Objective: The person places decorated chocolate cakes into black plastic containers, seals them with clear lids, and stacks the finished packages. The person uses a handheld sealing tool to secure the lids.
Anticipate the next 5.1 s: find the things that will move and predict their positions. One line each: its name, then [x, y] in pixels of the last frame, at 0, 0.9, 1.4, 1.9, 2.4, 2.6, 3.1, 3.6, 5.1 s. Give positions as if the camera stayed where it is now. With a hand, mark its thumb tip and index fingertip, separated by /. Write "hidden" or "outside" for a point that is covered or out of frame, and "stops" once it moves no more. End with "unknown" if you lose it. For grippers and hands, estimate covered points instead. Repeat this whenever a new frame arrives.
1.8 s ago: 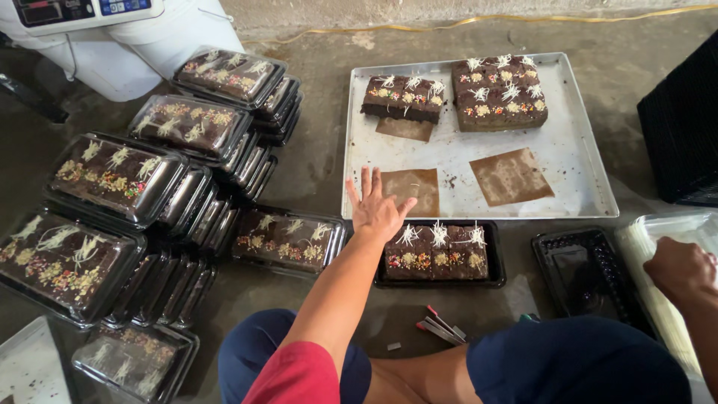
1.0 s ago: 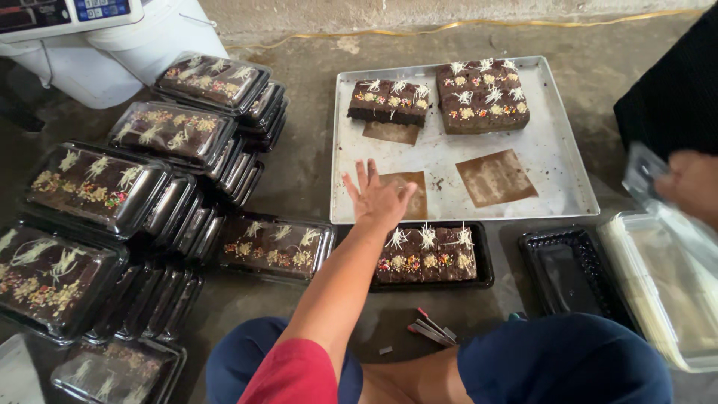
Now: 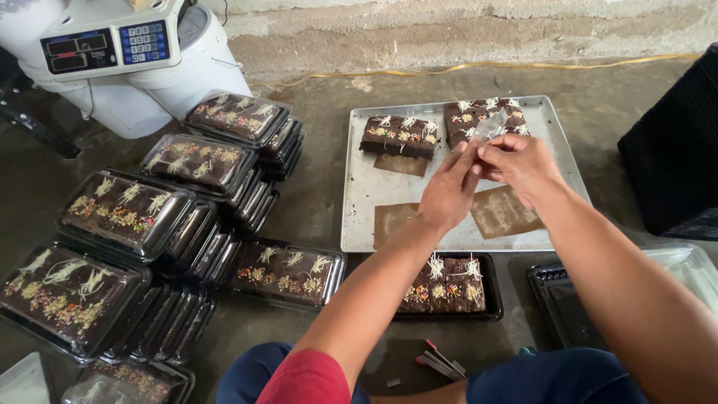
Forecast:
clear plastic lid: [489, 131] [429, 183] [436, 143] [484, 151] [483, 144] [476, 133] [452, 144] [457, 147] [400, 173]
clear plastic lid: [491, 132] [430, 183] [437, 145] [480, 156] [482, 150] [477, 138] [468, 137] [477, 142] [595, 189]
left hand: [478, 169]/[476, 137] [379, 196]/[350, 167] [471, 201]/[455, 116] [456, 204]/[483, 151] [473, 182]/[479, 142] [464, 164]/[469, 137] [442, 161]/[447, 148] [445, 158]/[446, 158] [362, 170]/[357, 170]
right hand: [482, 147]/[482, 151] [523, 185]/[504, 184] [484, 156]/[469, 155] [488, 167]/[480, 168] [491, 155]/[479, 158] [475, 150]/[461, 151] [456, 151]/[442, 155] [458, 155]/[445, 158] [633, 217]/[631, 219]

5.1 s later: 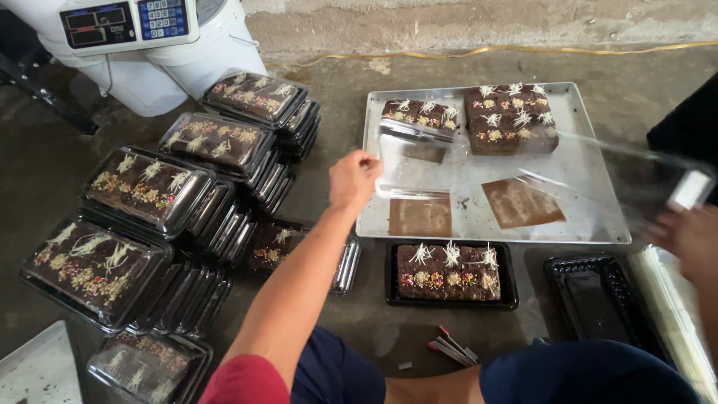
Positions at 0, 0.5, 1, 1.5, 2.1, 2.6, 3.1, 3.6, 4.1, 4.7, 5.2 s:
clear plastic lid: [417, 164] [452, 202] [457, 201] [450, 270] [450, 269] [445, 272] [442, 277] [441, 272] [439, 268] [435, 247] [431, 244]
clear plastic lid: [611, 185] [635, 224] [666, 276] stops
black container with chocolate cake: [450, 273] [450, 273] [450, 273] [450, 273] [450, 272] [445, 274] [442, 279] [441, 274] [439, 271] [435, 249] [431, 246]
left hand: [380, 161]/[375, 160] [368, 190]/[376, 191] [353, 185]/[372, 194] [399, 257]/[393, 257] [389, 248]/[378, 245] [388, 249]/[387, 254] [383, 246]/[383, 249] [382, 239]/[381, 237] [381, 294]/[380, 296] [372, 275]/[372, 267] [383, 249]/[373, 221]

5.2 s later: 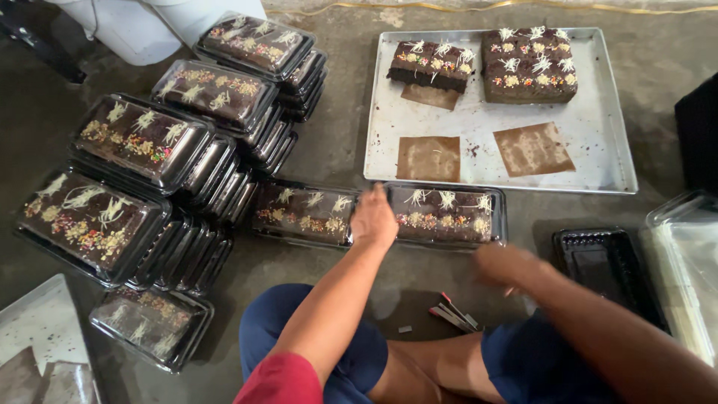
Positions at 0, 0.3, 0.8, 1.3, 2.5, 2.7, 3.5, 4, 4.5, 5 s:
clear plastic lid: [442, 214] [444, 216] [445, 212] [446, 200] [427, 221] [416, 218] [415, 214] [432, 210] [436, 199] [428, 198]
black container with chocolate cake: [442, 217] [444, 218] [445, 214] [446, 202] [428, 223] [416, 220] [415, 216] [432, 212] [436, 202] [428, 200]
red-tipped metal stapler: [454, 314] [452, 308] [540, 258] [521, 243] [481, 275] [481, 276] [487, 259] [509, 255] [510, 239] [500, 230]
left hand: [391, 218]/[381, 188] [438, 251]/[446, 198] [439, 246]/[448, 194] [440, 233]/[448, 181] [452, 234]/[404, 192] [442, 226]/[387, 194] [424, 222]/[374, 201] [443, 223]/[436, 236] [459, 223]/[449, 222] [456, 216]/[449, 224]
right hand: [477, 281]/[489, 280] [444, 313]/[452, 295] [515, 254]/[523, 261] [506, 221]/[510, 245] [459, 262]/[472, 282] [460, 267]/[472, 283] [467, 250]/[471, 266] [488, 241]/[496, 262] [498, 225]/[494, 237] [486, 213]/[486, 227]

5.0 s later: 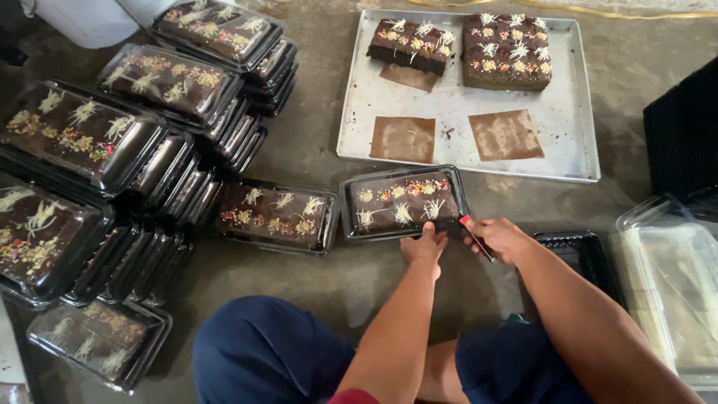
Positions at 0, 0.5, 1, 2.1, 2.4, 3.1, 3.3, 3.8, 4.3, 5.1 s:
clear plastic lid: [404, 203] [405, 199] [424, 215] [406, 217] [409, 224] [338, 198] [295, 197] [278, 193] [280, 197] [304, 191]
black container with chocolate cake: [404, 205] [405, 201] [425, 217] [406, 220] [409, 226] [339, 202] [296, 200] [280, 196] [281, 200] [305, 195]
sealed cake package: [276, 215] [276, 215] [276, 215] [276, 215] [276, 215] [276, 215] [276, 215] [276, 215] [294, 215] [319, 208]
red-tipped metal stapler: [477, 238] [457, 241] [435, 273] [439, 282] [453, 268] stops
left hand: [432, 223]/[425, 230] [402, 219]/[389, 172] [422, 228]/[371, 207] [395, 217]/[349, 237] [402, 219]/[365, 219] [338, 207]/[315, 238] [300, 202]/[290, 239] [273, 198]/[265, 237] [276, 193]/[274, 237] [303, 189]/[288, 233]
right hand: [463, 220]/[463, 234] [450, 221]/[443, 237] [419, 258]/[424, 279] [423, 278]/[428, 285] [434, 248]/[441, 246] [365, 193]/[359, 168] [317, 182]/[311, 159] [290, 176]/[301, 159] [297, 178]/[312, 179] [336, 179]/[347, 188]

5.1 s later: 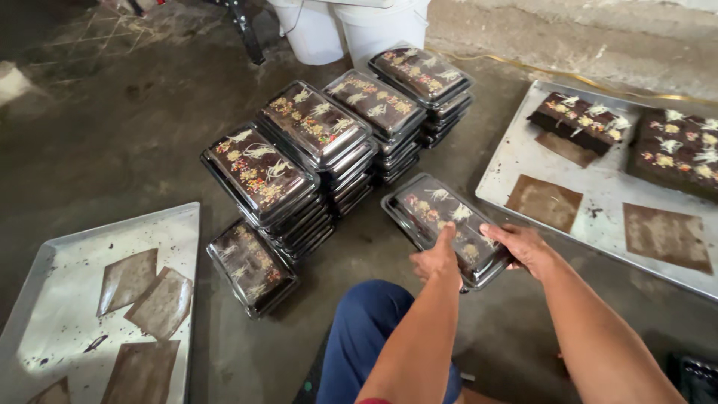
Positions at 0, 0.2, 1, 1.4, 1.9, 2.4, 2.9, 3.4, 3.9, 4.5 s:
clear plastic lid: [447, 227] [459, 215] [414, 79] [287, 56] [205, 121] [167, 191] [177, 235] [220, 255] [230, 250] [227, 254]
black container with chocolate cake: [447, 230] [459, 219] [414, 85] [286, 63] [205, 128] [167, 196] [177, 240] [219, 258] [229, 254] [227, 257]
sealed cake package: [441, 246] [453, 236] [428, 133] [309, 119] [234, 173] [191, 238] [199, 274] [236, 286] [246, 280] [249, 289]
left hand: [455, 225]/[416, 257] [468, 217]/[426, 248] [414, 70]/[395, 106] [281, 38]/[289, 48] [179, 114]/[201, 129] [141, 194]/[160, 201] [154, 242]/[171, 248] [199, 251]/[214, 256] [216, 247]/[221, 273] [129, 219]/[121, 244]
right hand: [483, 227]/[484, 239] [499, 219]/[497, 229] [460, 75]/[468, 103] [328, 58]/[338, 83] [231, 132]/[250, 144] [186, 213]/[239, 198] [201, 259]/[237, 239] [241, 267]/[248, 267] [258, 264]/[265, 260] [280, 258]/[290, 253]

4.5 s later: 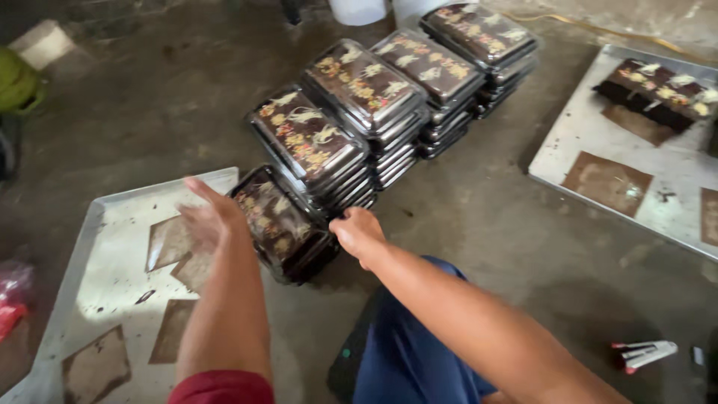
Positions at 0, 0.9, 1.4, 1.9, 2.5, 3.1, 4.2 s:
empty black plastic tray: hidden outside outside outside [680, 321] [583, 278] [536, 323]
nested black plastic trays: hidden outside outside outside [717, 328] outside [710, 369]
left hand: [193, 176]/[181, 201] [588, 120]/[563, 123] [615, 248]/[618, 216] [679, 251]/[675, 234] [654, 244]/[647, 249] [547, 206]/[547, 213] [619, 218]/[606, 202]
right hand: [335, 225]/[343, 220] [586, 225]/[599, 218] outside [679, 266]/[694, 275] [677, 257]/[687, 261] [714, 313]/outside [679, 206]/[678, 213]

